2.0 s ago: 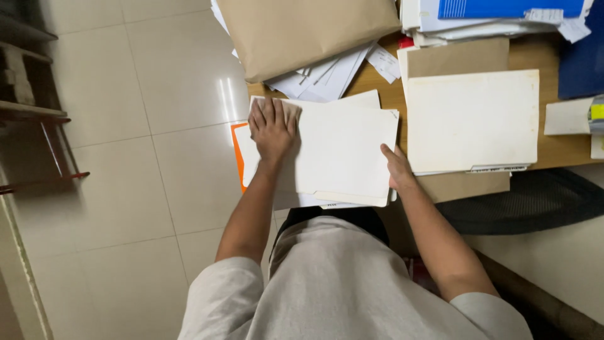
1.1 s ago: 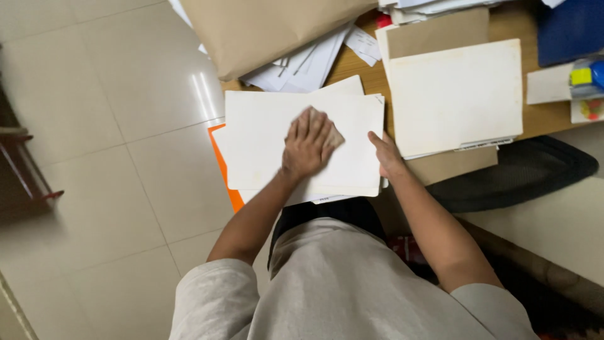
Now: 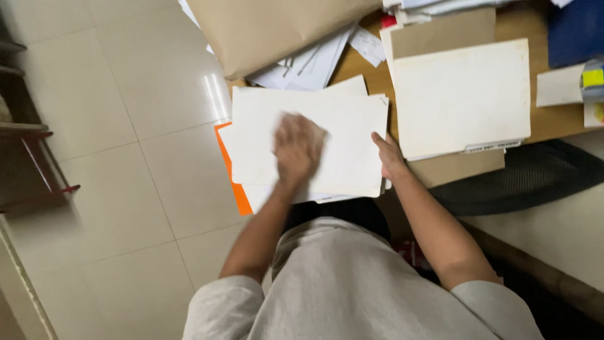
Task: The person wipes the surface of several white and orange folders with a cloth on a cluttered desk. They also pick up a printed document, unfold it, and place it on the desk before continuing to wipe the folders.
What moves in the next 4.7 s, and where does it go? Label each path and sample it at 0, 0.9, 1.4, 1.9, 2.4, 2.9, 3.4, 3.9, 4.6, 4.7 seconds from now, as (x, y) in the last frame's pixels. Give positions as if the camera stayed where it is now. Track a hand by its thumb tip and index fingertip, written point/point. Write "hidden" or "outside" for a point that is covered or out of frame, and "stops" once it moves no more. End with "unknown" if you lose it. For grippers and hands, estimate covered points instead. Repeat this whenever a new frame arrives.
brown cloth: (306, 135) (230, 131) (248, 148) (254, 159) (279, 136) (305, 129) (310, 150) (281, 173) (324, 162) (323, 164)
white tabbed folder: (310, 142) (338, 135) (340, 139) (330, 161) (322, 150) (322, 147) (319, 147) (321, 145) (315, 146) (315, 146)
left hand: (318, 140)/(298, 116) (242, 135)/(227, 111) (251, 151)/(249, 150) (261, 166)/(262, 149) (303, 149)/(273, 124) (317, 135)/(299, 110) (326, 165)/(317, 139) (296, 182)/(283, 160) (332, 173)/(323, 150) (336, 181)/(335, 154)
right hand: (372, 133)/(369, 128) (416, 129)/(415, 103) (422, 128)/(423, 119) (394, 147)/(388, 137) (380, 144)/(379, 130) (378, 142)/(377, 129) stops

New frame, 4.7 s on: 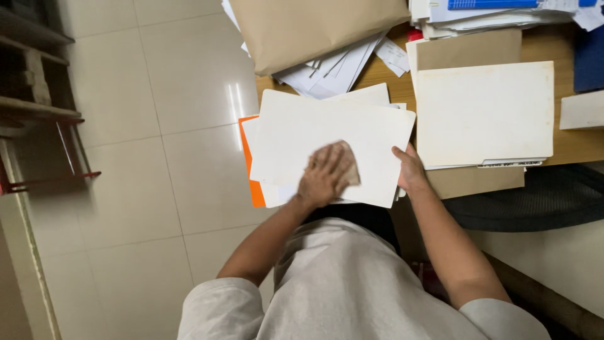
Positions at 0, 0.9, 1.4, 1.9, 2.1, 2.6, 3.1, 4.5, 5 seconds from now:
brown cloth: (339, 164) (374, 134) (381, 160) (379, 159) (386, 141) (365, 182) (319, 144) stops
white tabbed folder: (332, 148) (329, 155) (329, 152) (329, 151) (326, 153) (328, 151) (329, 149) (524, 176) (538, 98)
left hand: (351, 183)/(352, 155) (384, 155)/(386, 127) (385, 182)/(395, 158) (377, 180)/(389, 160) (387, 162)/(392, 138) (367, 203)/(377, 181) (324, 159)/(320, 135) (437, 150)/(440, 138) (461, 118)/(432, 104)
right hand: (392, 147)/(393, 135) (404, 149)/(391, 141) (417, 145)/(390, 141) (400, 145)/(390, 139) (400, 145)/(387, 141) (401, 144)/(390, 140) (387, 150)/(387, 140) outside/(579, 135) outside/(593, 129)

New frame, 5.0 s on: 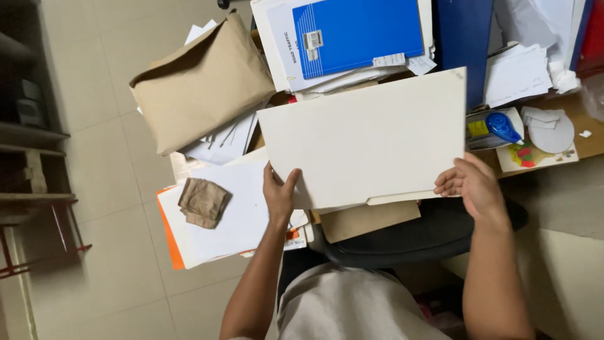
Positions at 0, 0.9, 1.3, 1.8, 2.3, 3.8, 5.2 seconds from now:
brown cloth: (204, 202) (204, 202) (204, 202) (187, 189) (133, 194) (107, 212) (107, 212)
white tabbed folder: (368, 142) (364, 160) (345, 170) (290, 170) stops
printed document: (241, 203) (241, 203) (234, 193) (232, 200) (238, 198) (249, 200) (258, 201)
left hand: (297, 169)/(278, 157) (309, 180)/(287, 164) (262, 194)/(251, 182) (197, 201)/(187, 187) (151, 193)/(155, 187) (206, 227)/(205, 210) (217, 206)/(210, 182)
right hand: (458, 160)/(445, 160) (427, 160)/(440, 149) (374, 185)/(374, 174) (256, 233)/(257, 213) (250, 233)/(245, 212) (265, 235)/(268, 215) (250, 235)/(261, 219)

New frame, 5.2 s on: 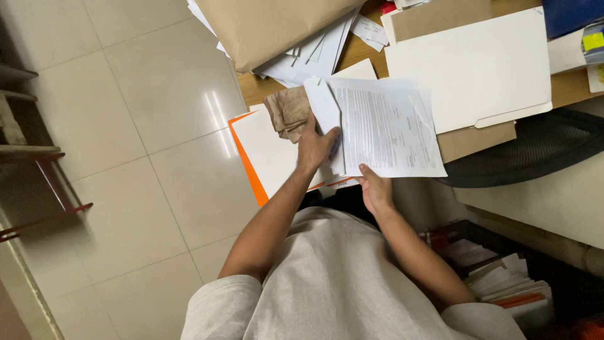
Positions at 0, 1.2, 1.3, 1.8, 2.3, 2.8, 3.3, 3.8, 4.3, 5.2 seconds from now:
printed document: (377, 127) (366, 124) (360, 122) (371, 122) (361, 124) (362, 132) (366, 153) (371, 114) (375, 120) (377, 137)
left hand: (341, 132)/(322, 108) (313, 82)/(307, 66) (329, 90)/(326, 71) (329, 108)/(321, 95) (309, 78)/(301, 64) (319, 96)/(320, 92) (326, 115)/(332, 105) (336, 86)/(340, 81) (334, 83)/(348, 62) (347, 83)/(348, 70)
right hand: (362, 166)/(367, 151) (514, 87)/(503, 68) (462, 98)/(471, 49) (419, 100)/(416, 88) (417, 100)/(411, 91) (405, 119)/(398, 103) (414, 132)/(406, 108) (431, 108)/(427, 91) (441, 93)/(433, 84) (422, 119)/(404, 101)

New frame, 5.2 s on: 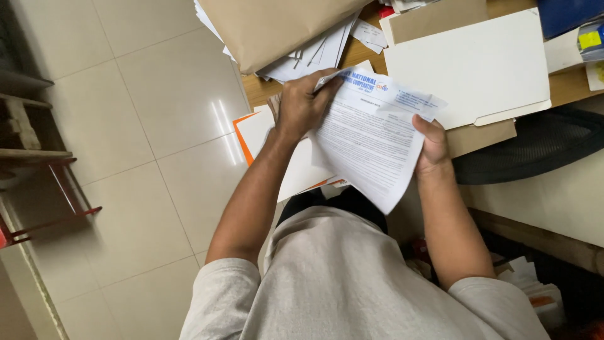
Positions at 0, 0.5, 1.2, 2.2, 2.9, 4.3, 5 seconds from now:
printed document: (371, 135) (363, 130) (369, 125) (359, 157) (373, 114) (365, 126) (372, 134)
left hand: (340, 83)/(340, 70) (333, 81)/(335, 68) (334, 81)/(334, 66) (351, 133)/(348, 128) (286, 101)/(302, 101) (309, 140)/(287, 120) (317, 142)/(306, 132)
right hand: (414, 116)/(397, 100) (407, 119)/(402, 101) (417, 109)/(408, 94) (398, 150)/(394, 137) (433, 128)/(430, 119) (431, 126)/(424, 122) (437, 132)/(431, 127)

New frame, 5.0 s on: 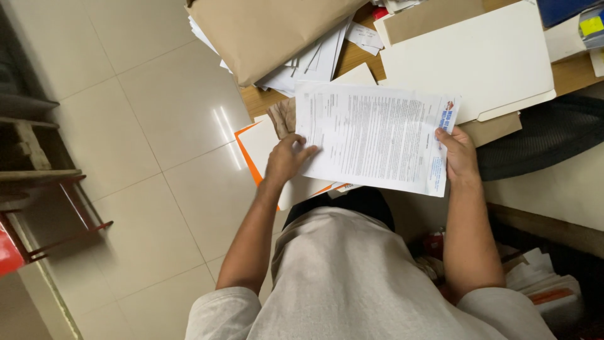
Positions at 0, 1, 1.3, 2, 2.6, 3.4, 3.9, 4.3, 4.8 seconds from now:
printed document: (373, 137) (373, 136) (372, 137) (368, 136) (374, 135) (459, 73) (464, 69) (467, 68) (459, 69)
left hand: (317, 149)/(306, 139) (312, 159)/(305, 146) (314, 157)/(299, 145) (310, 148)/(304, 145) (307, 141)/(311, 138) (411, 101)/(393, 93) (447, 85)/(451, 52) (469, 79)/(457, 54) (466, 78)/(458, 52)
right hand: (438, 130)/(432, 126) (327, 168)/(324, 134) (324, 172)/(318, 138) (325, 172)/(321, 138) (441, 130)/(439, 122) (515, 45)/(529, 18) (499, 58)/(493, 39) (489, 61)/(499, 27) (480, 46)/(505, 21)

